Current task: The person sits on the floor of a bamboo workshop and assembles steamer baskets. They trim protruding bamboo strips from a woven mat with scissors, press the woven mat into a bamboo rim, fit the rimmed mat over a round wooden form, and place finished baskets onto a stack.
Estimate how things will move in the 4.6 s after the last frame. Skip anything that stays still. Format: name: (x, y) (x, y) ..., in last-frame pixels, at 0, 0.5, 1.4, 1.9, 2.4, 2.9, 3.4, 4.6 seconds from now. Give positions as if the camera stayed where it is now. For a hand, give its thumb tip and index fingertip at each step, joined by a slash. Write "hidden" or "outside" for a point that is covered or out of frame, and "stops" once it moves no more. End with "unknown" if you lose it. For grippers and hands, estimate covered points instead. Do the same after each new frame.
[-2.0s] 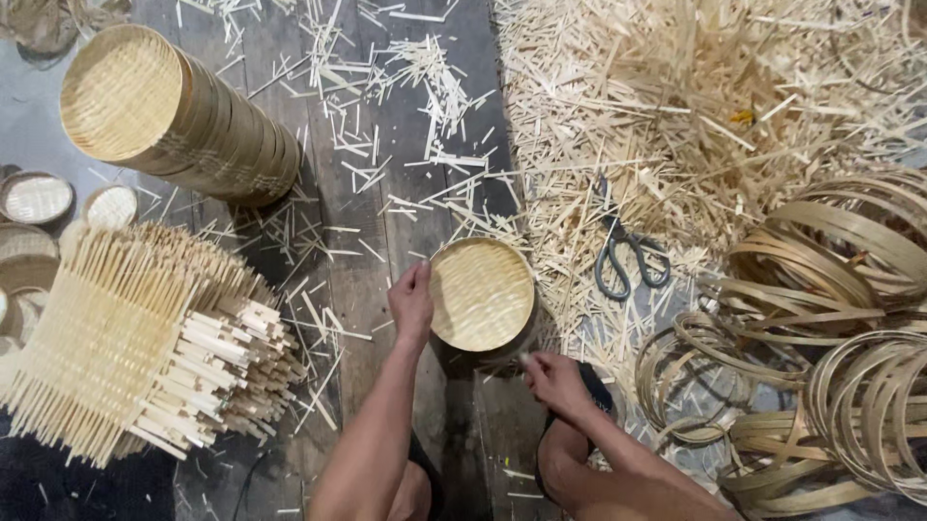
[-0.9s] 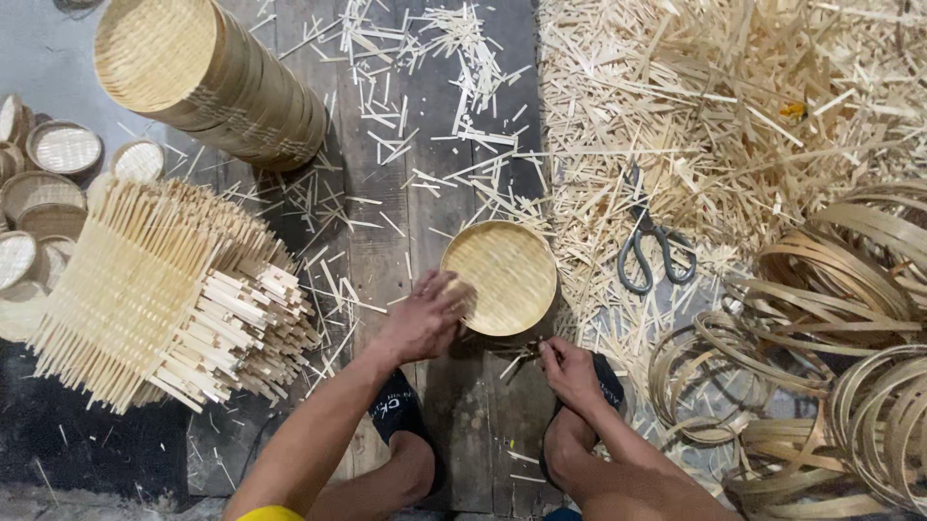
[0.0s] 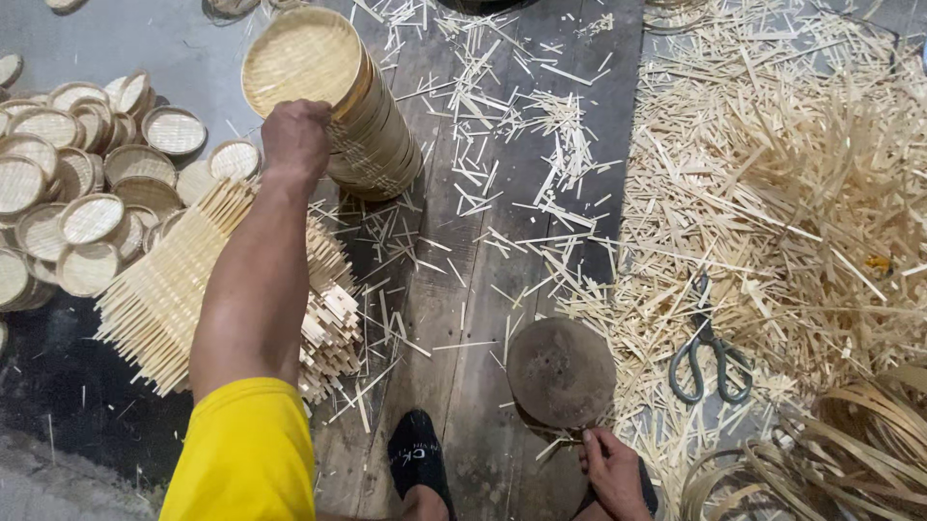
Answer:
round woven bamboo basket: (303, 65) (309, 69) (296, 102) stops
woven bamboo mat: (174, 287) (174, 287) (199, 280) (316, 283) (555, 364) (551, 365) (541, 354) (559, 373)
thin bamboo rim hoop: hidden hidden hidden hidden hidden hidden outside (612, 419)
left hand: (310, 124)/(331, 111) (327, 126)/(337, 118) (282, 316)/(285, 314) (347, 327)/(349, 305) (538, 463)/(569, 433) (520, 411)/(559, 370) (499, 421)/(542, 360) (560, 323)/(539, 351)
right hand: (586, 435)/(583, 437) (588, 436)/(584, 440) (597, 419)/(594, 423) (612, 415)/(599, 418) (610, 389)/(613, 377) (595, 390)/(604, 376) outside (708, 371)/(708, 431)

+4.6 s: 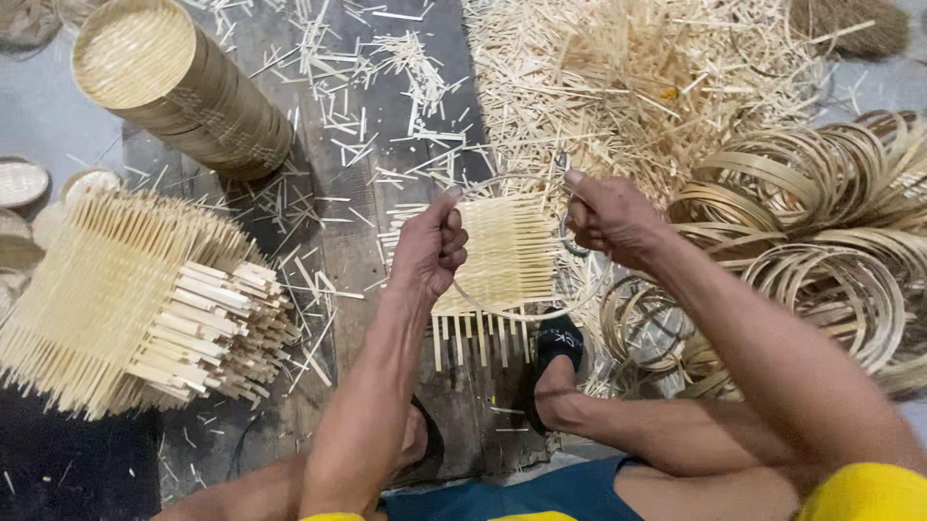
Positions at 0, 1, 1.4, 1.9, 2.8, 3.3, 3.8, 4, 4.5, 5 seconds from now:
thin bamboo rim hoop: (519, 246) (494, 235) (479, 245) (508, 241) (483, 251) (478, 259) (474, 256) (473, 261) (469, 265) (468, 269)
left hand: (455, 190)/(447, 220) (406, 200)/(419, 225) (397, 211)/(408, 244) (427, 210)/(433, 238) (426, 241)/(424, 242) (432, 258)/(424, 256) (428, 258)/(422, 255) (429, 259)/(422, 256) (426, 262)/(419, 259) (427, 266)/(419, 263)
right hand: (568, 177)/(583, 220) (586, 186)/(542, 202) (562, 211)/(545, 261) (572, 175)/(550, 202) (530, 233)/(536, 226) (522, 251)/(527, 241) (520, 249)/(524, 240) (515, 250)/(520, 243) (509, 251)/(515, 241) (507, 253)/(511, 245)

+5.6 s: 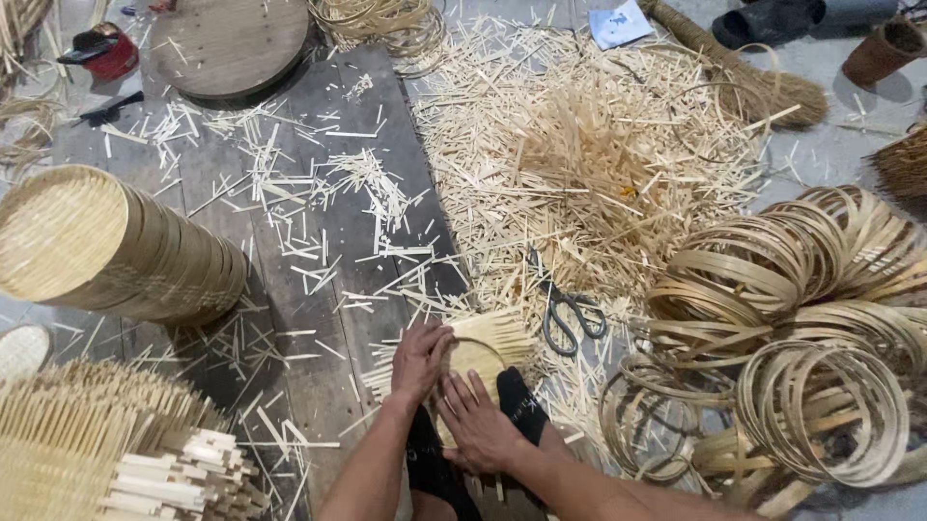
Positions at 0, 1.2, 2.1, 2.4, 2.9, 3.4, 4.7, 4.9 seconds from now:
woven bamboo mat: (466, 359) (468, 361) (455, 396) (456, 393) (461, 391) (456, 427) (444, 374) (447, 374)
thin bamboo rim hoop: (466, 379) (462, 379) (450, 400) (452, 396) hidden hidden hidden hidden
round wooden form: hidden hidden hidden hidden (455, 386) (446, 409) (445, 378) (446, 378)
dark metal scissors: (561, 305) (561, 305) (561, 305) (561, 305) (561, 305) (561, 305) (578, 336) (608, 386)
left hand: (449, 338)/(449, 329) (441, 337)/(442, 332) (438, 330)/(428, 340) (440, 329)/(430, 340) (463, 345)/(440, 311) (442, 470)/(450, 452) (482, 402)/(464, 352) (480, 400)/(460, 352)
right hand: (442, 455)/(437, 396) (439, 450)/(426, 409) (448, 332)/(456, 348) (450, 327)/(458, 349) (596, 307)/(601, 309) (555, 377)/(564, 365) (585, 368)/(585, 362) (599, 411)/(611, 406)

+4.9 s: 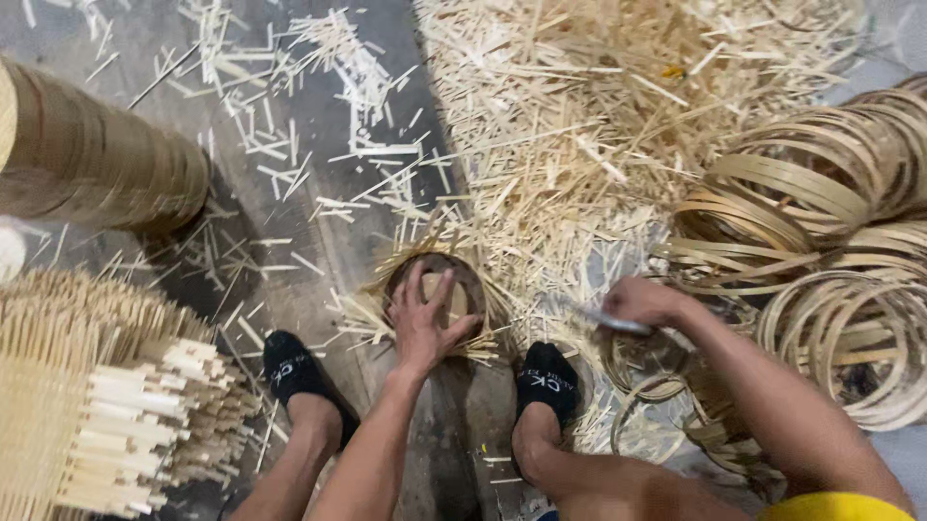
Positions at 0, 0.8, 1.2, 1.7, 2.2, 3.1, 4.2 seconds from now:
woven bamboo mat: (432, 297) (429, 295) (432, 286) (438, 288) (453, 287) (441, 280) (442, 286)
round wooden form: (436, 297) (431, 296) (439, 283) (447, 282) (462, 288) (460, 298) (461, 299)
dark metal scissors: (608, 317) (591, 209) (553, 307) (580, 293) (555, 282) (532, 262) (529, 259)
left hand: (472, 319)/(451, 270) (472, 308)/(423, 272) (480, 293)/(421, 261) (482, 297)/(429, 256) (487, 323)/(466, 260) (485, 329)/(477, 269) (484, 336)/(476, 270)
right hand: (598, 334)/(612, 329) (568, 208)/(578, 228) (548, 324)/(575, 311) (574, 308)/(596, 298) (563, 286)/(578, 275) (550, 264)/(563, 250) (541, 266)/(561, 243)

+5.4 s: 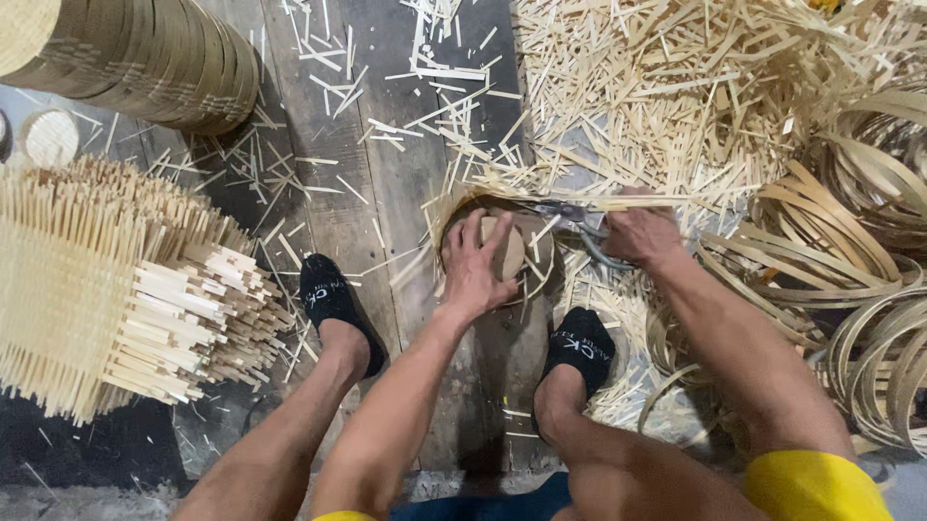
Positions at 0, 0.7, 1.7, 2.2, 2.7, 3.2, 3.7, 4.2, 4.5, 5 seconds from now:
round wooden form: (498, 249) (495, 247) (493, 246) (491, 251) (492, 257) (516, 266) (518, 266) (511, 268) (514, 269) (506, 263)
dark metal scissors: (577, 223) (574, 220) (579, 230) (584, 231) (613, 198) (633, 202) stops
left hand: (512, 288)/(509, 214) (517, 279)/(496, 209) (518, 279)/(498, 211) (503, 303)/(513, 229) (504, 272)/(495, 217) (499, 209)/(487, 204) (505, 212)/(496, 208) (464, 244)/(459, 245) (467, 254)/(459, 253) (477, 288)/(485, 284)
right hand: (603, 236)/(619, 218) (587, 236)/(610, 200) (571, 238)/(609, 201) (593, 234)/(615, 218) (603, 219)/(637, 216) (538, 219)/(551, 223) (537, 218)/(551, 225) (595, 190)/(594, 184) (552, 254)/(552, 259) (547, 268)/(541, 281)

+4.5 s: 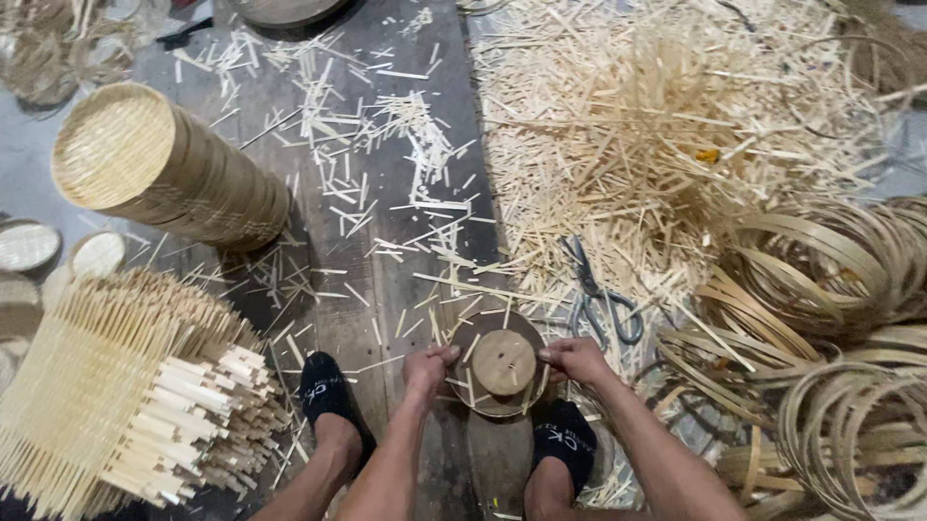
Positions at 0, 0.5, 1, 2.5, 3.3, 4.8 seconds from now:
woven bamboo mat: hidden hidden hidden (425, 320) (475, 333) (117, 139)
thin bamboo rim hoop: hidden hidden hidden (425, 320) (475, 333) (117, 139)
round wooden form: (501, 363) (492, 356) (484, 354) (495, 338) hidden (483, 352)
left hand: (457, 350)/(449, 350) (467, 383)/(475, 379) (460, 379)/(462, 373) (364, 293)/(385, 291) (489, 409)/(499, 374) (225, 309)/(194, 254)
right hand: (533, 346)/(535, 351) (530, 359)/(526, 372) (519, 367)/(516, 381) (506, 345)/(499, 344) (534, 408)/(537, 405) (534, 396)/(537, 394)

